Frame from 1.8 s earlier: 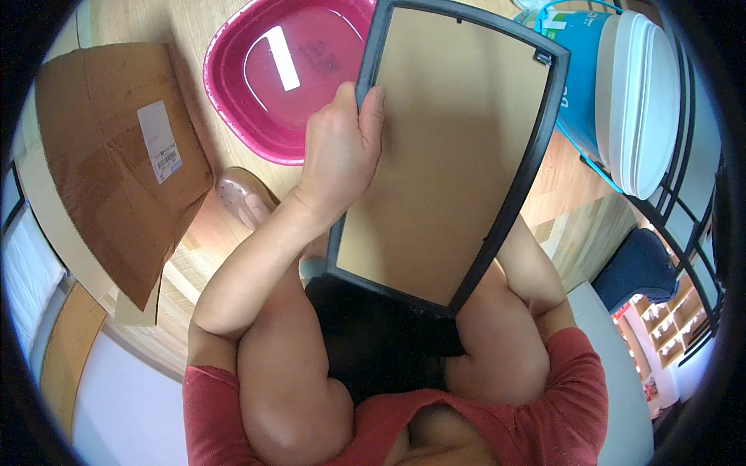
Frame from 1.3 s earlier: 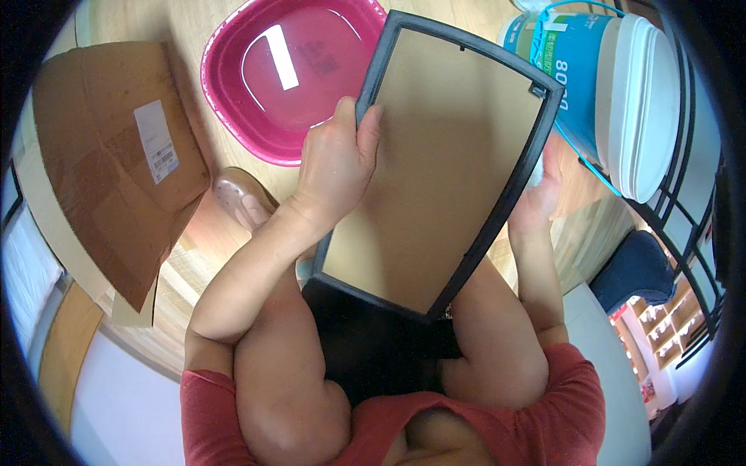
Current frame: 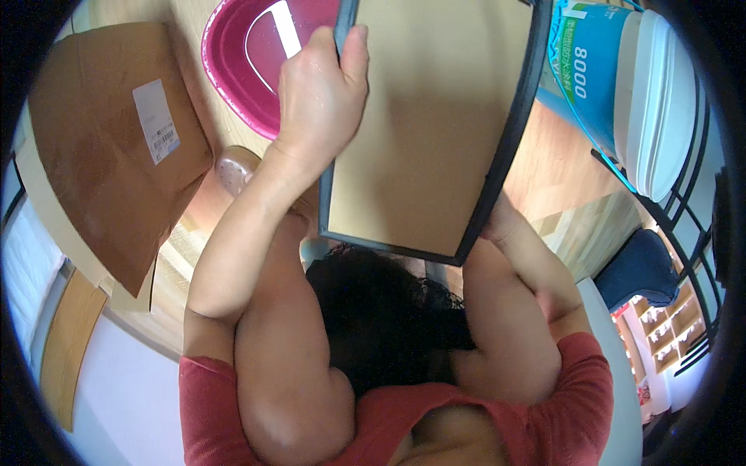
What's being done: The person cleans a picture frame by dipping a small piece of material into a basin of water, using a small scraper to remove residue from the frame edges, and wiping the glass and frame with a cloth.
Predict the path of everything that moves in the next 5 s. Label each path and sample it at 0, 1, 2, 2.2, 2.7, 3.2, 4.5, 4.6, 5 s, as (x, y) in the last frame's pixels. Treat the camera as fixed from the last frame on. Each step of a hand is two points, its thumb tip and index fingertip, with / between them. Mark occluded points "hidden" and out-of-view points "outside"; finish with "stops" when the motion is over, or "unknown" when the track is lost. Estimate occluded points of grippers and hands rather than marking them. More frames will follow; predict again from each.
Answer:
dark-edged picture frame: (429, 116) (456, 136) (372, 91) (385, 80) (377, 70) (383, 71) (364, 85) (371, 86) (364, 69)
brown backing board: (429, 116) (456, 136) (372, 91) (385, 80) (377, 70) (383, 71) (364, 85) (371, 86) (364, 69)
small knife with cream handle: hidden hidden hidden hidden hidden hidden (483, 67) (480, 65) (520, 61)
left hand: (366, 31)/(343, 64) (405, 73)/(381, 86) (297, 9)/(298, 46) (281, 15)/(319, 39) (277, 63)/(300, 72) (303, 50)/(280, 42) (324, 102)/(317, 109) (328, 102)/(322, 107) (333, 86)/(324, 95)
right hand: (474, 162)/(443, 164) (488, 112)/(460, 99) (477, 64)/(433, 62) (481, 53)/(444, 52) (482, 36)/(443, 37) (463, 63)/(437, 55) (477, 75)/(484, 63) (477, 72)/(483, 62) (511, 59)/(515, 61)

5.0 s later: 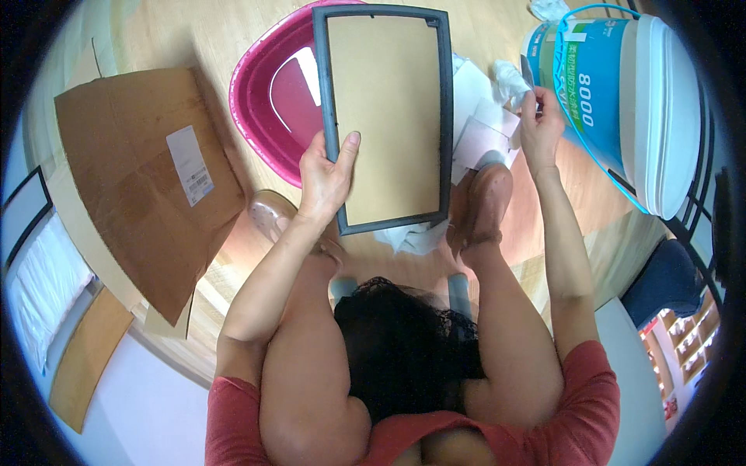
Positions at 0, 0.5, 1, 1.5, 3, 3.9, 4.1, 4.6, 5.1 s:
dark-edged picture frame: (386, 116) (385, 109) (386, 108) (388, 109) (392, 101) (394, 113) (392, 113) (378, 150) (369, 106)
brown backing board: (386, 116) (385, 109) (387, 101) (388, 105) (396, 89) (394, 113) (392, 113) (378, 150) (369, 106)
small knife with cream handle: (533, 93) (470, 148) (386, 160) (383, 167) (375, 186) (475, 125) (501, 123) (517, 168) (497, 178)
left hand: (358, 134)/(350, 142) (348, 134)/(337, 139) (346, 135)/(339, 134) (345, 135)/(335, 122) (356, 136)/(336, 108) (349, 133)/(336, 108) (345, 126)/(334, 100) (339, 111)/(350, 90) (244, 67)/(233, 62)
right hand: (523, 93)/(528, 93) (470, 119)/(464, 118) (372, 128)/(381, 131) (361, 135)/(373, 138) (348, 136)/(360, 134) (457, 82)/(460, 94) (483, 70)/(484, 82) (498, 109)/(496, 122) (517, 111)/(498, 120)

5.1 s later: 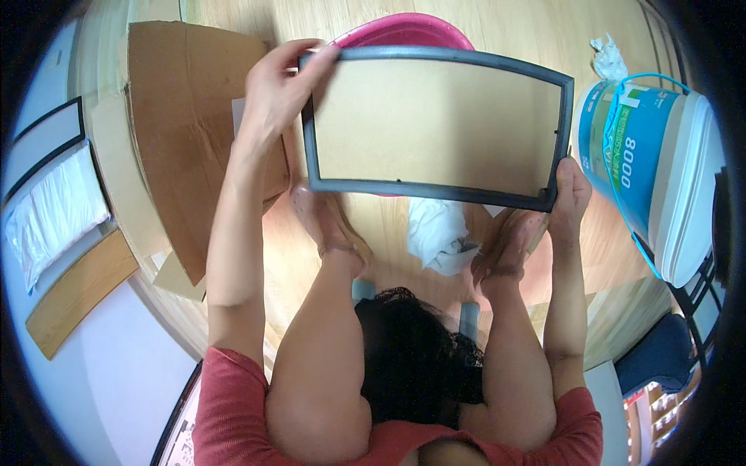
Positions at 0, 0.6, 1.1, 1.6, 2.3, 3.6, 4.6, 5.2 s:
dark-edged picture frame: (437, 123) (427, 105) (420, 92) (423, 97) (421, 99) (426, 105) (436, 102) (430, 97)
brown backing board: (437, 123) (428, 105) (419, 93) (421, 90) (419, 93) (427, 106) (438, 102) (430, 97)
small knife with cream handle: (532, 217) (508, 224) (451, 154) (402, 126) (387, 132) (504, 190) (517, 199) (509, 195)
left hand: (329, 55)/(316, 48) (360, 127)/(369, 133) (366, 123)/(384, 130) (371, 111)/(382, 128) (367, 111)/(381, 130) (370, 121)/(378, 132) (333, 106)/(328, 97) (337, 83)/(329, 70)
right hand: (564, 158)/(545, 163) (530, 168)/(514, 175) (447, 146)/(446, 139) (399, 120)/(407, 117) (393, 131)/(397, 125) (479, 150)/(484, 149) (498, 172)/(517, 160) (498, 170)/(507, 160)

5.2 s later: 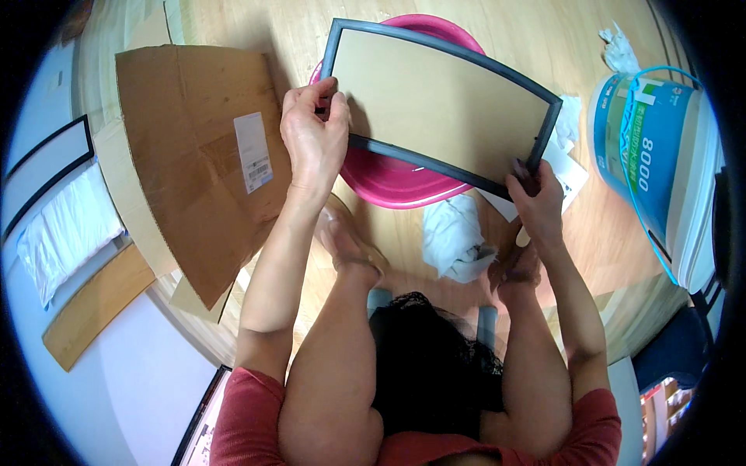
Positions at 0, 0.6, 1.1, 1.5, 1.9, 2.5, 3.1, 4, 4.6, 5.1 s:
brown backing board: (438, 103) (434, 101) (431, 102) (429, 104) (422, 108) (394, 102) (391, 101) (410, 118) (491, 198) (481, 191)
small knife with cream handle: (525, 200) (522, 202) (521, 201) (522, 201) (524, 199) (526, 205) (503, 185) (522, 204) (573, 249) (569, 240)
left hand: (339, 94)/(330, 81) (348, 97)/(330, 80) (332, 93)/(324, 83) (326, 84)/(318, 80) (321, 80)/(319, 82) (278, 73)/(284, 74) (279, 72)/(284, 75) (278, 83)/(284, 83) (353, 136)/(352, 138) (355, 119)/(323, 101)
right hand: (513, 175)/(521, 164) (509, 175)/(517, 164) (508, 175)/(516, 164) (509, 174)/(517, 165) (508, 168)/(519, 172) (517, 167)/(517, 172) (496, 184)/(503, 169) (507, 173)/(509, 168) (576, 222)/(570, 212) (569, 214)/(562, 205)

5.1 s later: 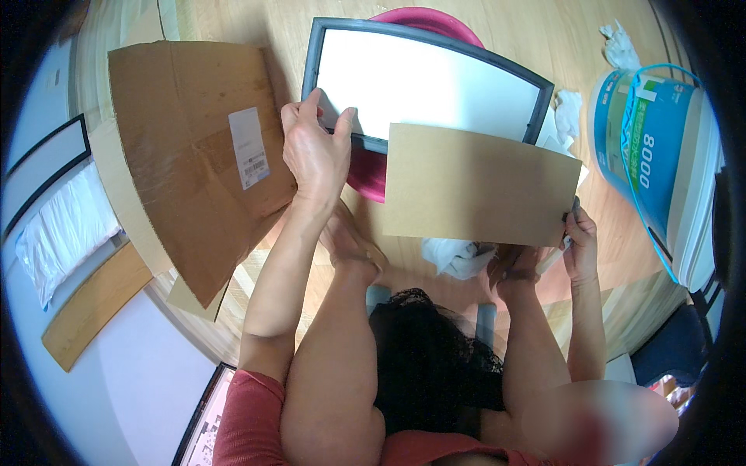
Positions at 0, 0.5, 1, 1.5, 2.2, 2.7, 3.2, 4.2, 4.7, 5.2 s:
brown backing board: (480, 186) (479, 183) (478, 182) (484, 193) (494, 203) (500, 189) (535, 171) (538, 169) (568, 168) (567, 165)
small knife with cream handle: (569, 236) (564, 239) (560, 238) (562, 247) (566, 255) (568, 254) (572, 262) (575, 263) (563, 269) (555, 263)
left hand: (352, 113)/(319, 96) (359, 117)/(318, 92) (363, 118)/(329, 95) (389, 129)/(380, 74) (423, 112)/(458, 57) (445, 94)/(458, 55) (399, 112)/(420, 73) (365, 125)/(431, 87) (375, 118)/(411, 102) (367, 113)/(389, 81)
right hand: (569, 210)/(562, 202) (565, 210)/(559, 201) (562, 210)/(557, 205) (565, 217)/(558, 214) (569, 228)/(563, 228) (573, 227)/(567, 223) (583, 235)/(576, 230) (585, 236)/(579, 229) (577, 244)/(571, 238) (569, 239)/(565, 235)

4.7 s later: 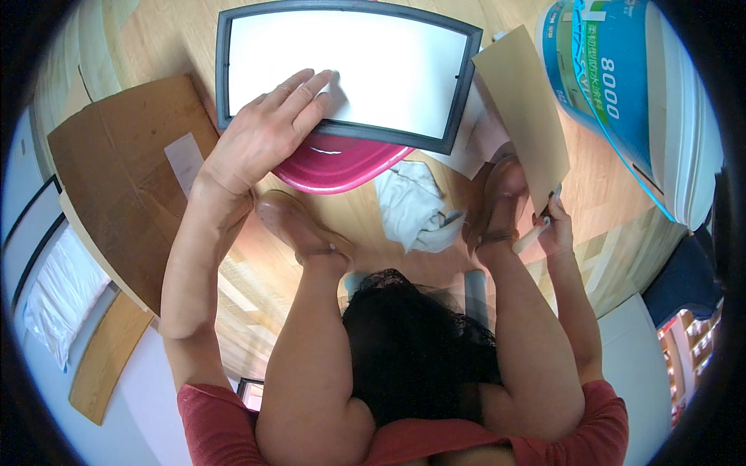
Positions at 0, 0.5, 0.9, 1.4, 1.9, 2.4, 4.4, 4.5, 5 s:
brown backing board: (527, 114) (526, 112) (521, 100) (516, 96) stops
small knife with cream handle: (545, 223) (536, 218) (534, 210) (543, 194) (548, 204) (541, 223) (348, 142) stops
left hand: (293, 115)/(322, 90) (285, 112)/(293, 75) (289, 116)/(300, 81) (291, 118)/(302, 89) (290, 115)/(304, 90) (308, 130)/(317, 115) (291, 139)/(292, 127) stops
right hand: (556, 194)/(548, 188) (546, 190)/(541, 185) (542, 174)/(537, 177) (551, 158)/(545, 164) (553, 166)/(546, 170) (525, 182)/(525, 189) (359, 155)/(350, 139) stops

